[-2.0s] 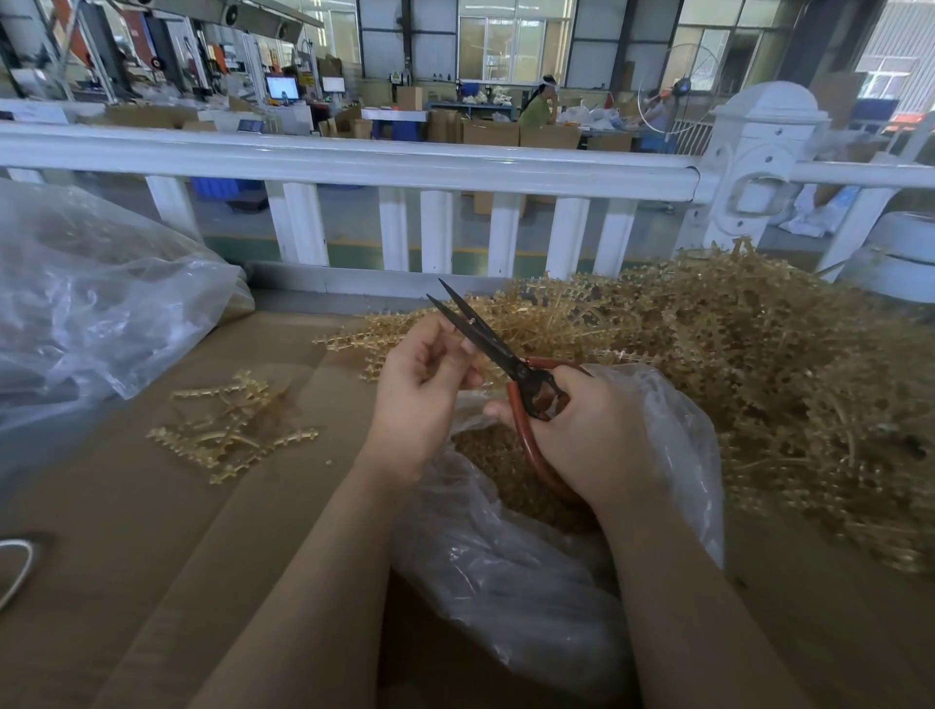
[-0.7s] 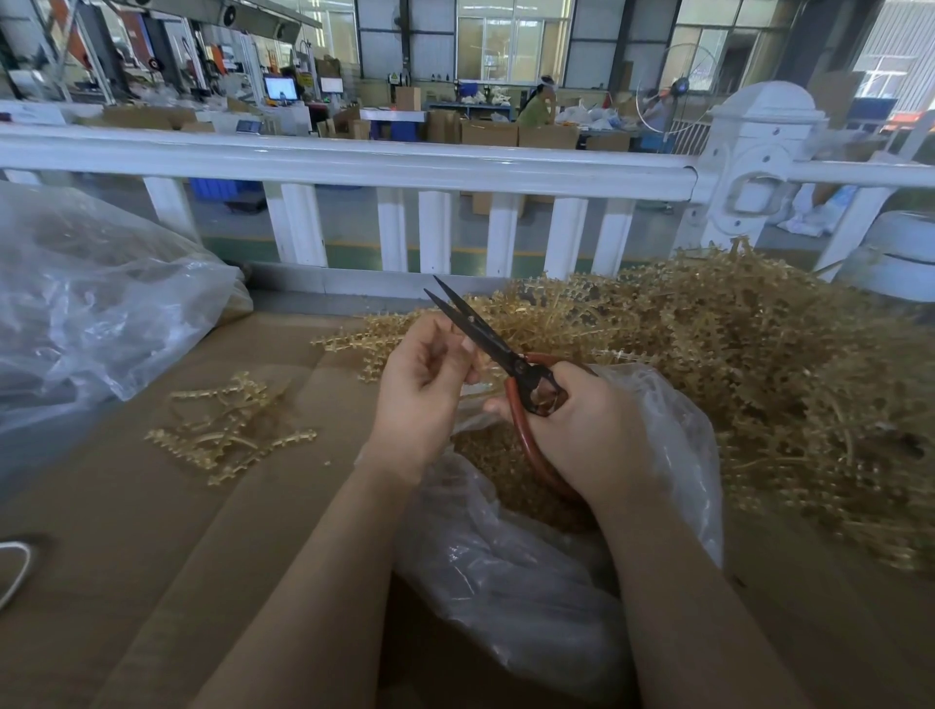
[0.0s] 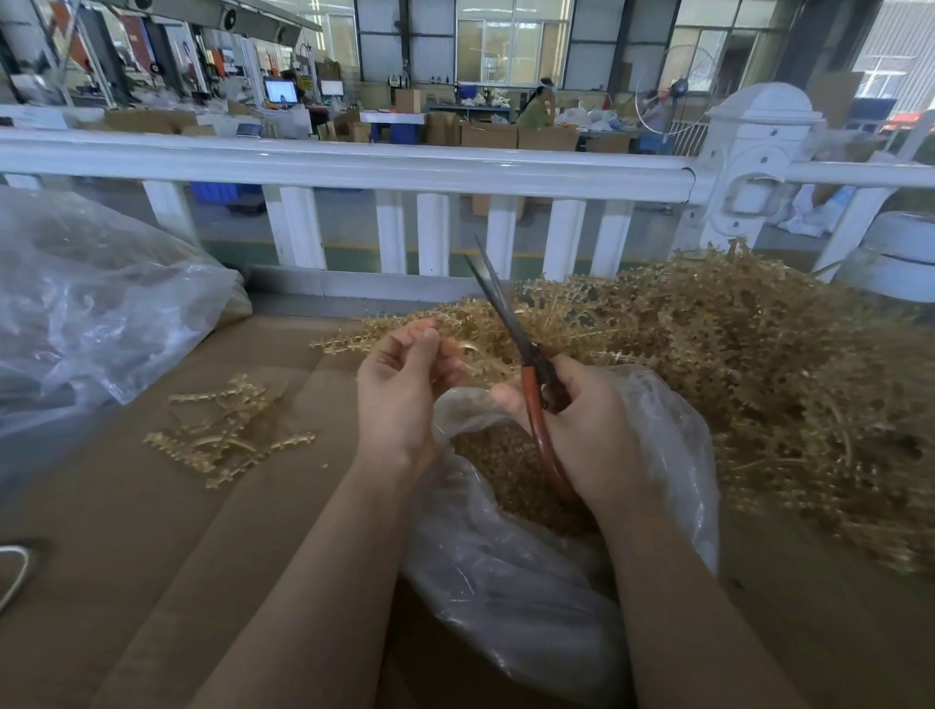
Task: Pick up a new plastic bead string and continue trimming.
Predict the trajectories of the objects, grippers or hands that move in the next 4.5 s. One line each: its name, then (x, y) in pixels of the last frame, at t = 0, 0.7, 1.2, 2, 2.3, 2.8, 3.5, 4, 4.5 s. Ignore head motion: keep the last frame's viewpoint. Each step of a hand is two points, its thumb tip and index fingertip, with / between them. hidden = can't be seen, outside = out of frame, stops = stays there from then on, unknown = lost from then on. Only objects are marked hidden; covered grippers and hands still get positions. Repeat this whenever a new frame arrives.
red-handled scissors: (533, 364) (593, 336) (604, 337) (557, 342) (578, 333) (572, 335) (588, 336) (585, 329) (597, 327)
gold plastic bead sprig: (456, 348) (496, 366) (515, 374) (492, 359) (505, 355) (501, 354) (499, 359) (496, 349) (497, 364)
left hand: (431, 333)/(438, 333) (454, 342)/(459, 349) (509, 395)/(511, 378) (489, 354)/(486, 366) (504, 385)/(492, 373) (497, 376)/(487, 367) (473, 361)/(478, 344) (483, 364)/(432, 308) (517, 399)/(517, 402)
right hand: (496, 383)/(520, 397) (544, 355)/(556, 386) (555, 348)/(549, 373) (503, 378)/(518, 374) (520, 374)/(535, 366) (513, 373)/(530, 367) (552, 339)/(532, 375) (527, 373)/(538, 361) (537, 364)/(549, 356)

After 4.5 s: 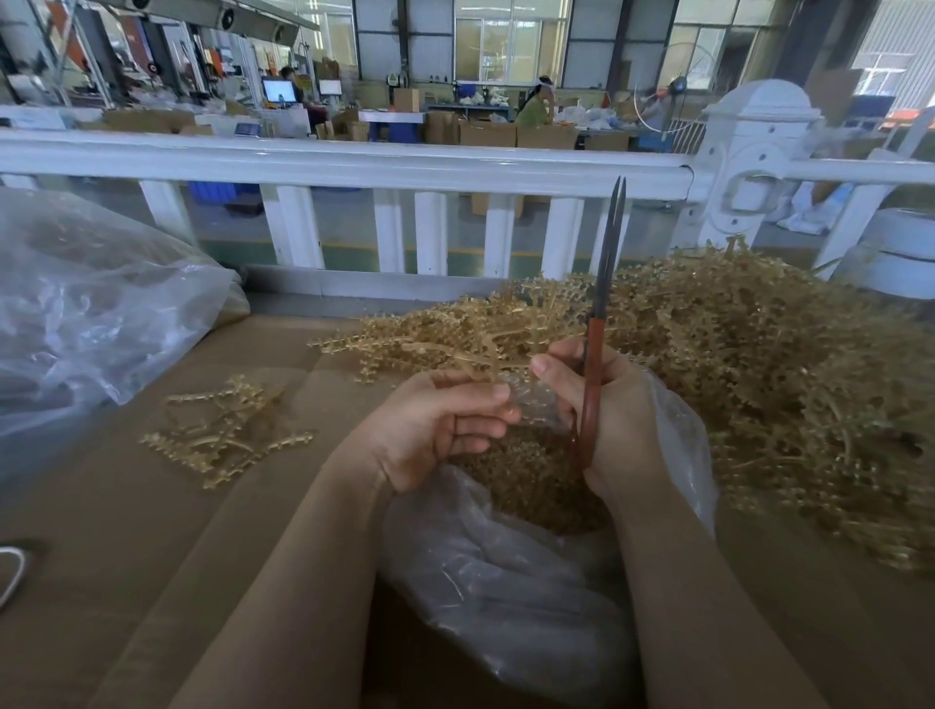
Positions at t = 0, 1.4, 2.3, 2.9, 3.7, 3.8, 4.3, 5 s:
red-handled scissors: (596, 325) (513, 378) (515, 376) (515, 378) (519, 378) (520, 378) (535, 357) (546, 349)
gold plastic bead sprig: (497, 363) (399, 335) (411, 340) (411, 341) (421, 349) (420, 349) (454, 365) (474, 373)
left hand: (516, 398)/(517, 401) (449, 352)/(422, 332) (447, 349)/(461, 345) (445, 349)/(458, 350) (457, 351)/(469, 353) (458, 352)/(469, 351) (484, 364)/(487, 361) (502, 412)/(503, 374)
right hand: (536, 362)/(549, 354) (471, 417)/(518, 405) (478, 417)/(527, 398) (480, 412)/(525, 401) (486, 407)/(524, 404) (480, 414)/(521, 404) (500, 377)/(526, 410) (509, 371)/(513, 390)

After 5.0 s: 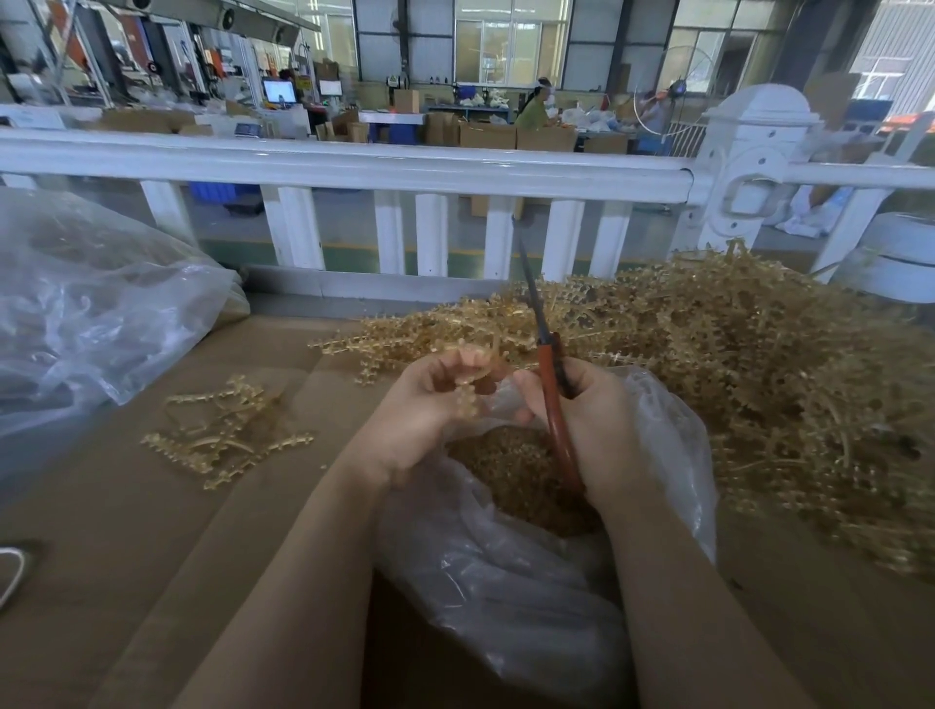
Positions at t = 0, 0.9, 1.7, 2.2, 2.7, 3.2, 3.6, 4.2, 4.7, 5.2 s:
red-handled scissors: (548, 351) (517, 377) stops
gold plastic bead sprig: (476, 374) (438, 335) (446, 336) (445, 336) (446, 346) (445, 346) (449, 340) (448, 341) (455, 343) (466, 342)
left hand: (504, 413)/(506, 375) (442, 352)/(457, 351) (453, 346)/(460, 362) (449, 346)/(454, 358) (454, 363)/(459, 353) (443, 354)/(459, 343) (454, 359)/(470, 357) (460, 357)/(465, 359) (458, 357)/(465, 362) (461, 357)/(471, 354)
right hand: (511, 372)/(515, 392) (482, 411)/(526, 394) (487, 399)/(546, 413) (487, 403)/(534, 407) (484, 413)/(520, 399) (481, 416)/(521, 405) (476, 413)/(527, 407) (480, 411)/(525, 407) (482, 404)/(531, 411) (482, 407)/(546, 421)

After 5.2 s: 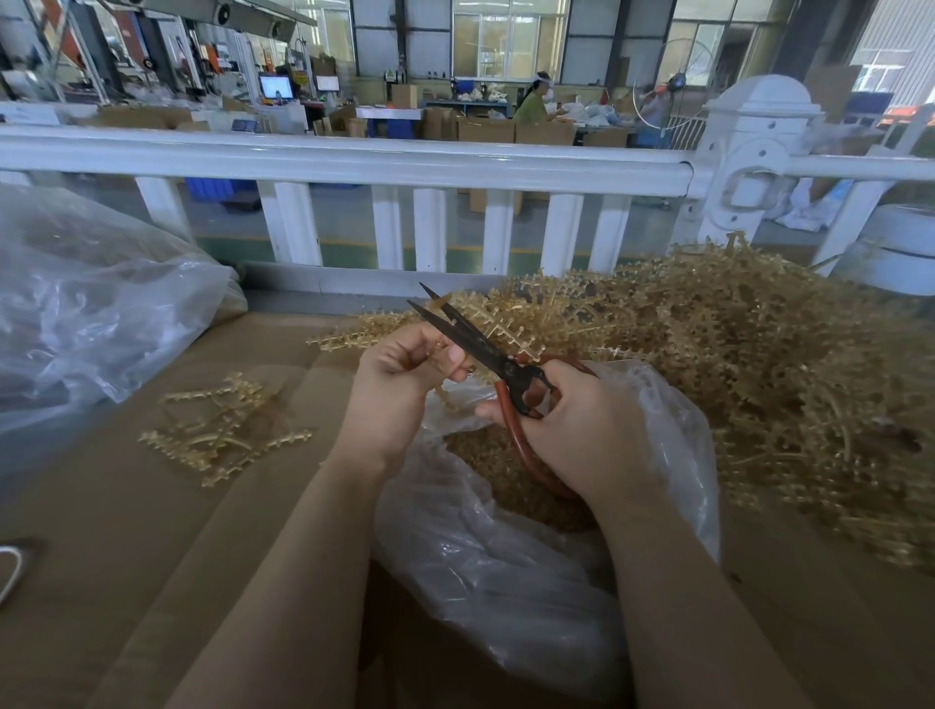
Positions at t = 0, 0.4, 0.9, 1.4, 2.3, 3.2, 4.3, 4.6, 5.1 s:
red-handled scissors: (513, 373) (512, 373) (512, 375) (513, 376) (518, 371) (567, 338) (515, 371) stops
gold plastic bead sprig: (465, 338) (467, 338) (461, 346) (453, 355) (426, 345) (489, 356) (407, 331) stops
left hand: (460, 353)/(469, 350) (458, 355)/(471, 348) (457, 357)/(471, 358) (452, 350)/(467, 348) (412, 337)/(423, 345) (511, 385)/(506, 374) (451, 334)/(434, 371) (462, 339)/(455, 366) (458, 336)/(467, 357)
right hand: (481, 402)/(545, 416) (479, 405)/(541, 413) (479, 409)/(528, 410) (474, 407)/(520, 410) (481, 398)/(516, 396) (522, 367)/(522, 387) (480, 402)/(514, 388) (477, 404)/(510, 391) (473, 410)/(502, 395)

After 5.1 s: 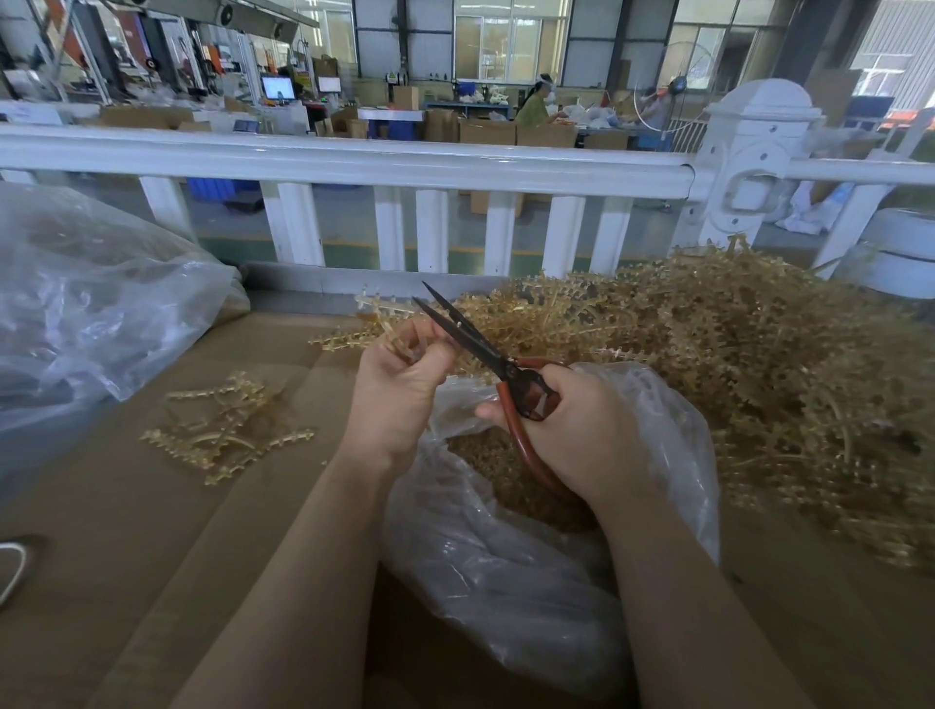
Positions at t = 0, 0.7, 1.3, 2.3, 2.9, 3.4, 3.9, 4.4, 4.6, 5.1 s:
gold plastic bead sprig: (409, 325) (414, 322) (429, 339) (435, 344) (433, 340) (437, 342) (452, 353) (443, 351) (442, 350) (450, 369)
left hand: (461, 336)/(470, 356) (444, 332)/(452, 337) (461, 343)/(467, 356) (458, 349)/(455, 351) (457, 350)/(457, 357) (460, 348)/(459, 351) (473, 355)/(467, 351) (453, 333)/(463, 332) (455, 334)/(462, 331) (455, 345)/(462, 342)
right hand: (475, 409)/(505, 395) (478, 407)/(503, 390) (480, 407)/(515, 403) (480, 408)/(515, 405) (482, 404)/(518, 400) (483, 406)/(519, 404) (483, 406)/(516, 396) (481, 408)/(508, 396) (482, 405)/(510, 395) (489, 400)/(526, 404)

